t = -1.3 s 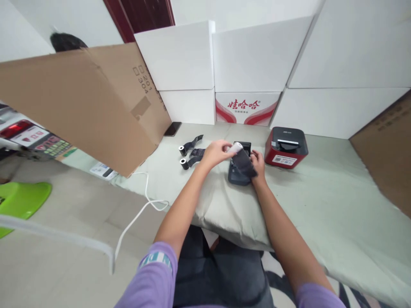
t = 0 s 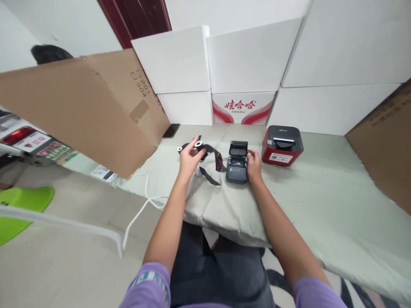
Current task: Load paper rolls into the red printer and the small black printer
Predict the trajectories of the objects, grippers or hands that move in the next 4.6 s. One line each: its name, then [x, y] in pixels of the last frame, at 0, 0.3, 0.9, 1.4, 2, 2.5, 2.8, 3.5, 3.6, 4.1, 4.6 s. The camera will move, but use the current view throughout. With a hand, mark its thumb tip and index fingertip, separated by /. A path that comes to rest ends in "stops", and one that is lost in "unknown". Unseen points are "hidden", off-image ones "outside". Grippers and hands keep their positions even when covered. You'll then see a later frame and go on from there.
white paper roll with dark tail: [198, 171] [198, 171] [198, 171] [186, 167] stops
black paper roll with white core: [199, 146] [237, 154] [238, 161] [237, 161] [237, 161] hidden hidden hidden hidden hidden hidden
left hand: [203, 150]/[198, 138] [237, 156]/[240, 150] [236, 161]/[236, 160] [190, 168]/[192, 160] [229, 151]/[231, 147] [232, 162]/[233, 155] [234, 163]/[234, 155] [225, 166]/[228, 164] stops
right hand: [248, 153]/[247, 151] [249, 154]/[247, 152] [249, 153]/[247, 151] [249, 153]/[246, 151] [247, 154]/[242, 150] [240, 160]/[239, 152] [239, 162]/[239, 152] [242, 158]/[241, 153] [242, 158]/[241, 153] [243, 157]/[242, 155] [226, 178]/[250, 162]

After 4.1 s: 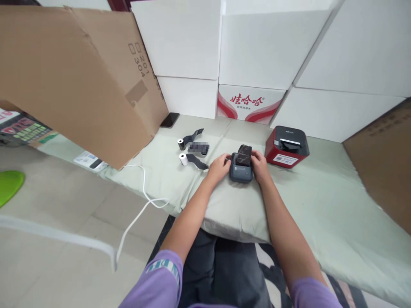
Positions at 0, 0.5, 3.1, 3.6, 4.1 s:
small black printer: [241, 168] [242, 168] [321, 191] stops
red printer: [287, 147] [287, 147] [240, 167] stops
thin paper roll with black tail: hidden hidden [241, 162] [242, 159] [219, 114]
left hand: [229, 161]/[234, 158] [228, 163]/[235, 160] [228, 163]/[228, 154] [241, 161]/[246, 161] [222, 120]/[218, 103]
right hand: [249, 155]/[248, 152] [231, 175]/[257, 160] [261, 150]/[254, 148] stops

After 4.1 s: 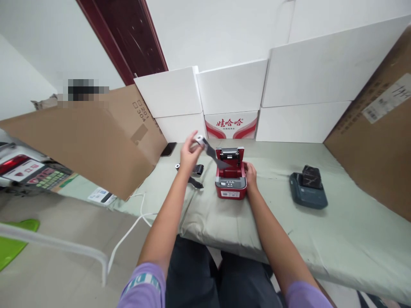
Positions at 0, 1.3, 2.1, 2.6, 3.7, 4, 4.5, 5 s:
red printer: [231, 180] [230, 179] [230, 179] [230, 179] [230, 178] [230, 179] [262, 154] [274, 154]
black paper roll with white core: [179, 168] [178, 165] [226, 159] [230, 171] hidden hidden hidden hidden
thin paper roll with black tail: [200, 140] [197, 159] stops
left hand: [203, 144]/[200, 132] [185, 166]/[181, 164] [229, 161]/[229, 156] [233, 172]/[237, 168] [222, 172]/[219, 160] [223, 184]/[218, 168] [262, 169]/[251, 147] [278, 169]/[262, 152]
right hand: [247, 163]/[242, 163] [246, 163]/[242, 164] [247, 162]/[241, 165] [245, 163]/[241, 164] [238, 170]/[239, 156] [236, 182]/[239, 166] [269, 168]/[265, 152] [306, 159]/[312, 154]

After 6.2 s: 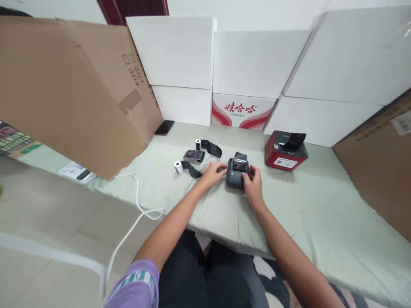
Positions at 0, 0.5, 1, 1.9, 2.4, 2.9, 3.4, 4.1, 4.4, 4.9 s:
right hand: [244, 172]/[248, 165] [247, 170]/[247, 166] [250, 170]/[247, 167] [248, 170]/[246, 168] [247, 170]/[246, 168] [247, 168]/[246, 164] [252, 161]/[245, 155] [249, 163]/[247, 167] [241, 163]/[243, 159] [238, 166]/[240, 161]

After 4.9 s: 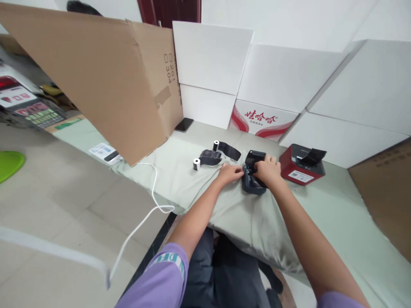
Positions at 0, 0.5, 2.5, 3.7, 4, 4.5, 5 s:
white paper roll with dark tail: [196, 163] [196, 163] [196, 163] [196, 163] [196, 163] [196, 163] [247, 156]
black paper roll with white core: [254, 172] [255, 172] [196, 170] [194, 176] [196, 176] [198, 180] [198, 180]
right hand: [253, 172]/[255, 168] [255, 174]/[258, 171] [194, 176]/[192, 164] [192, 181]/[194, 174] [195, 182]/[194, 175] [202, 162]/[196, 154] [249, 155]/[248, 151]

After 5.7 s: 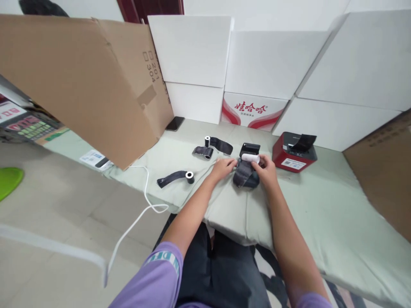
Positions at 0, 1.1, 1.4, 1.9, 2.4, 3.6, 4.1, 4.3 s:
left hand: [237, 162]/[236, 168] [239, 162]/[238, 164] [239, 164]/[241, 162] [238, 164]/[242, 161] [238, 164]/[241, 159] [240, 161]/[240, 161] [239, 160]/[240, 165] [239, 161]/[240, 165]
right hand: [252, 162]/[256, 158] [249, 164]/[248, 159] [249, 164]/[247, 160] [252, 161]/[253, 156] [257, 158]/[261, 156] [247, 175]/[251, 168] unknown

